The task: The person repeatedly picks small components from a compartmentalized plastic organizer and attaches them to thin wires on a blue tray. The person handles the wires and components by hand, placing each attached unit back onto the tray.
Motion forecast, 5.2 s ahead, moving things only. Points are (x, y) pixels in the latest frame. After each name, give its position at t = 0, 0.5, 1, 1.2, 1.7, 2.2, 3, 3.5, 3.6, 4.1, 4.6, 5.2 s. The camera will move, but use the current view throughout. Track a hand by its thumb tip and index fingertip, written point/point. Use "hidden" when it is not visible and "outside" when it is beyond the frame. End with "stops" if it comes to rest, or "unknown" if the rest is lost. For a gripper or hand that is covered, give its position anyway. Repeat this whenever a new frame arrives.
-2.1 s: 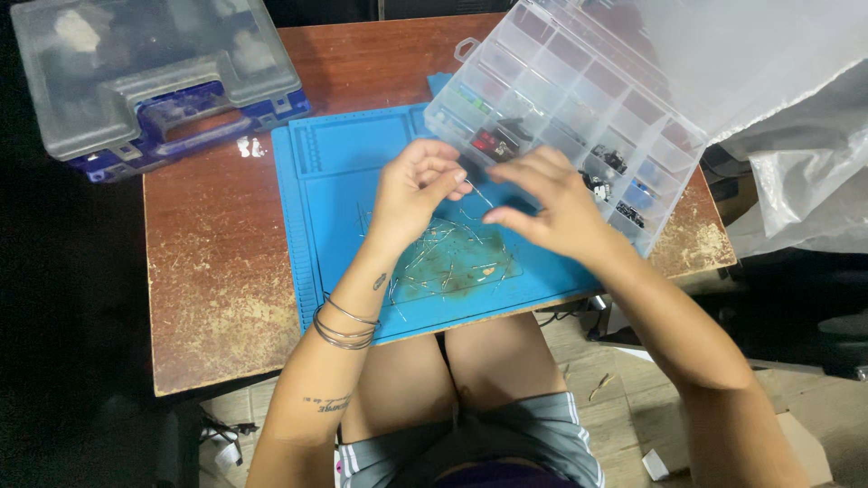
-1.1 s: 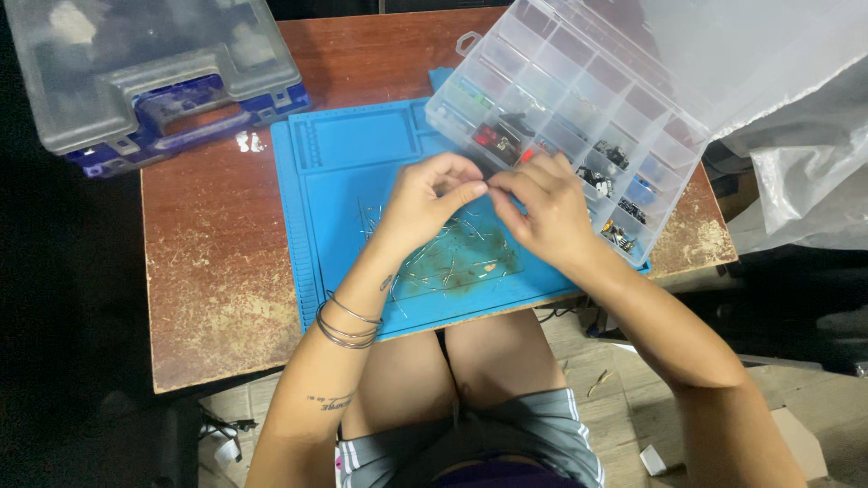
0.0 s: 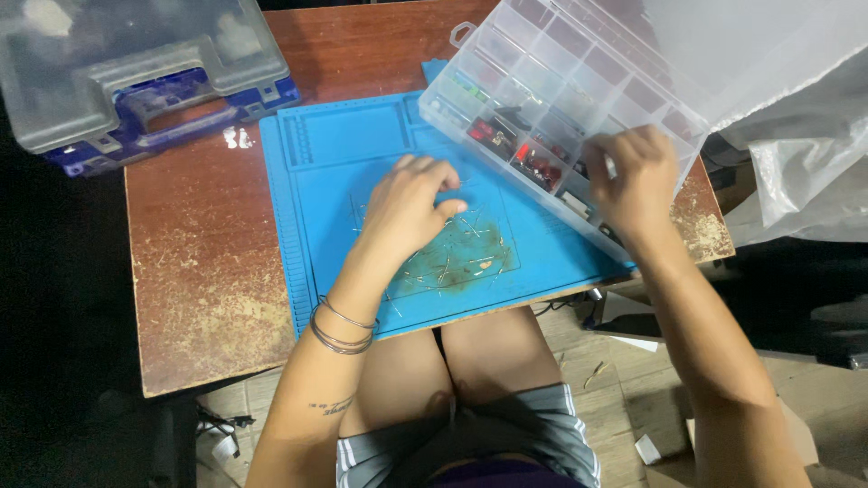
thin silver wire: hidden hidden (460, 206) (466, 201) (480, 200) hidden hidden hidden hidden hidden hidden hidden
thin silver wire: hidden hidden hidden hidden hidden hidden hidden (482, 207) (481, 212) (485, 225) hidden hidden
left hand: (456, 208)/(452, 189) (445, 218)/(439, 209) (449, 206)/(444, 202) (461, 203)/(455, 202) (472, 200)/(465, 201) (456, 223)/(457, 218) (456, 223)/(458, 216) (479, 208)/(478, 195) (479, 213)/(477, 200) (476, 226)/(467, 212) (422, 228)/(421, 221) (410, 251)/(412, 249)
right hand: (588, 147)/(590, 148) (620, 101)/(604, 115) (468, 217)/(471, 202) (472, 201)/(472, 200) (488, 197)/(497, 200) (641, 114)/(630, 116) (575, 124)/(575, 125) (484, 209)/(488, 208) (482, 210)/(486, 208) (510, 217)/(503, 225) (560, 186)/(562, 188) (621, 83)/(633, 108)

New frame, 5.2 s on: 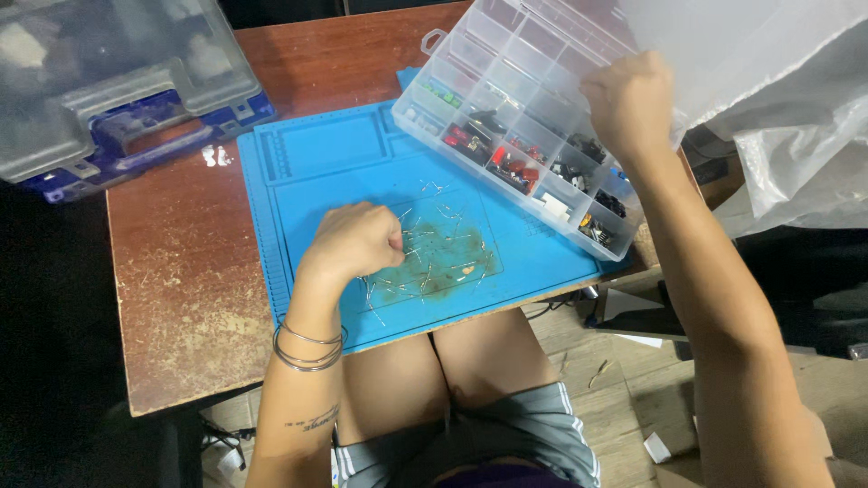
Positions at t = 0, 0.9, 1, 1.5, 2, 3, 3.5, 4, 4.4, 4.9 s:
thin silver wire: hidden (423, 220) (420, 223) (430, 200) (544, 134) hidden hidden hidden hidden hidden
thin silver wire: hidden hidden hidden hidden (345, 216) (385, 210) (387, 225) (375, 225) (381, 221) (383, 230)
left hand: (392, 260)/(395, 258) (412, 229)/(410, 197) (410, 230)/(408, 200) (349, 225)/(341, 218) (342, 197)/(335, 194) (373, 203)/(370, 196) (390, 221)/(385, 215) (371, 212)/(366, 213) (375, 214)/(368, 212) (385, 223)/(375, 221)
right hand: (597, 82)/(610, 106) (426, 211)/(429, 209) (424, 213)/(429, 213) (446, 195)/(450, 196) (555, 136)/(560, 138) (389, 220)/(390, 214) (390, 228)/(392, 231) (398, 234)/(403, 238) (378, 240)/(383, 216) (387, 233)/(386, 229)

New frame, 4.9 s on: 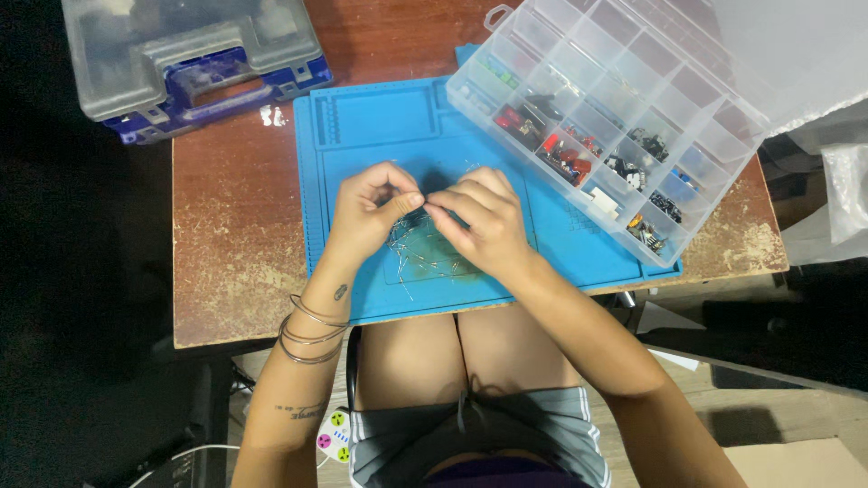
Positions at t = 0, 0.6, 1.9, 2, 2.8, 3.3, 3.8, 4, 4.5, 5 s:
thin silver wire: hidden hidden (447, 221) (445, 219) (537, 188) hidden hidden hidden hidden hidden
left hand: (427, 197)/(417, 194) (434, 243)/(426, 230) (438, 225)/(435, 223) (439, 221)/(438, 218) (459, 244)/(462, 231) (455, 241)/(456, 247) (454, 241)/(456, 239) (458, 229)/(449, 229) stops
right hand: (428, 205)/(428, 201) (526, 169)/(524, 170) (451, 228)/(454, 211) (449, 219)/(450, 215) (549, 186)/(551, 187) (687, 85)/(670, 79) (639, 95)/(627, 91) (488, 226)/(496, 203) (465, 229)/(467, 231) (485, 225)/(488, 233)

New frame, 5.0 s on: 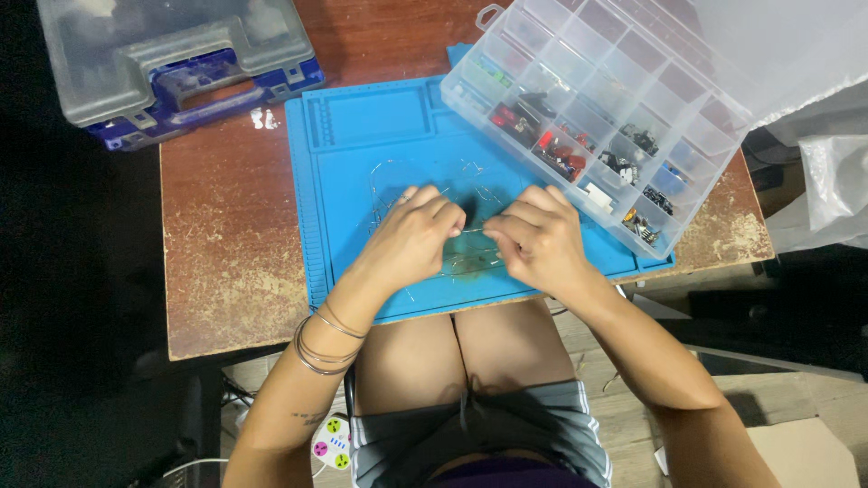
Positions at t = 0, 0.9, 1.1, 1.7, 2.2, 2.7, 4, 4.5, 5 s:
curved thin silver wire: (380, 164) (397, 161) (396, 164) (441, 174) (450, 197) (463, 212) hidden hidden hidden
left hand: (461, 229)/(453, 232) (389, 175)/(383, 171) (391, 174)/(386, 170) (437, 175)/(426, 172) (450, 194)/(430, 187) (461, 213)/(441, 204) (375, 178)/(363, 178) (383, 185)/(374, 191) (385, 189)/(372, 192)
right hand: (484, 224)/(488, 232) (640, 78)/(633, 96) (611, 91)/(598, 83) (452, 192)/(449, 169) (449, 192)/(455, 190) (468, 203)/(478, 208) (641, 108)/(640, 99) (584, 199)/(585, 190) (566, 209)/(566, 204)

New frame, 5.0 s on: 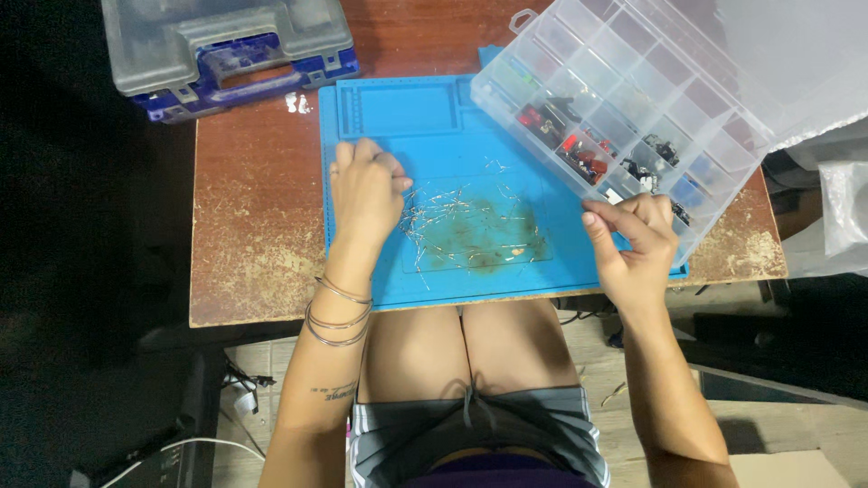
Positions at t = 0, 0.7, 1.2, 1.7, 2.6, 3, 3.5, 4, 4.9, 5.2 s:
thin silver wire: hidden (474, 211) (542, 191) hidden hidden hidden hidden hidden hidden hidden
thin silver wire: hidden hidden hidden hidden hidden (454, 179) (454, 192) (463, 191) stops
left hand: (409, 181)/(396, 183) (476, 212)/(458, 197) (477, 219)/(456, 212) (388, 147)/(381, 145) (426, 191)/(416, 187) (446, 194)/(441, 183) (446, 200)/(437, 184) (465, 200)/(461, 186) (464, 197)/(451, 197) (459, 196)/(447, 196)
right hand: (588, 210)/(588, 205) (474, 205)/(475, 207) (551, 188)/(552, 189) (659, 86)/(660, 86) (641, 198)/(637, 190) (478, 195)/(474, 177) (463, 183)/(465, 186) (469, 184)/(471, 188) (472, 196)/(470, 195) (478, 194)/(477, 193)

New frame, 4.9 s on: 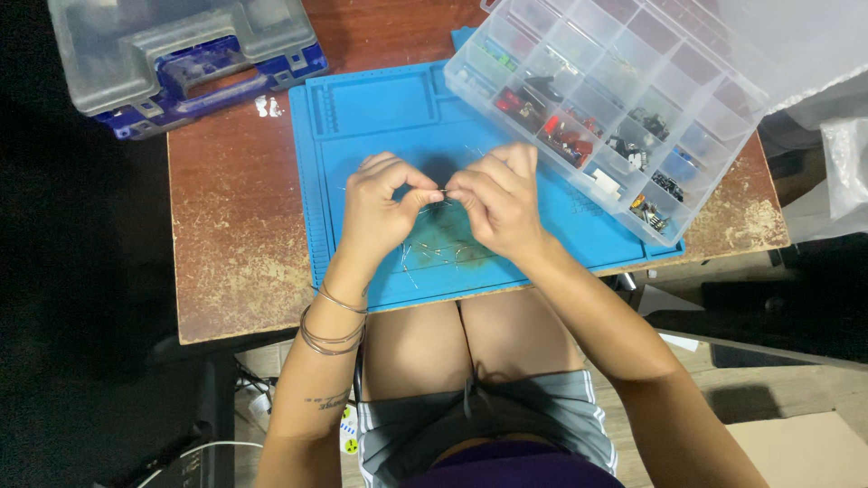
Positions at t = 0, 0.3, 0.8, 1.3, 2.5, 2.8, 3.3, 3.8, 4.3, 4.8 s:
thin silver wire: hidden hidden hidden hidden (449, 189) (459, 195) (473, 195) (489, 187) hidden hidden
left hand: (444, 188)/(431, 189) (439, 188)/(426, 188) (435, 183)/(418, 185) (397, 159)/(387, 162) (438, 185)/(433, 184) (457, 190)/(451, 188) (462, 192)/(453, 192) (459, 186)/(448, 188) (448, 181)/(436, 168) (448, 196)/(445, 181)
right hand: (449, 188)/(449, 186) (455, 185)/(456, 184) (466, 180)/(466, 181) (690, 64)/(693, 86) (464, 196)/(466, 172) (465, 197)/(463, 188) (488, 191)/(488, 193) (504, 183)/(509, 185) (650, 66)/(648, 82) (530, 144)/(530, 135)

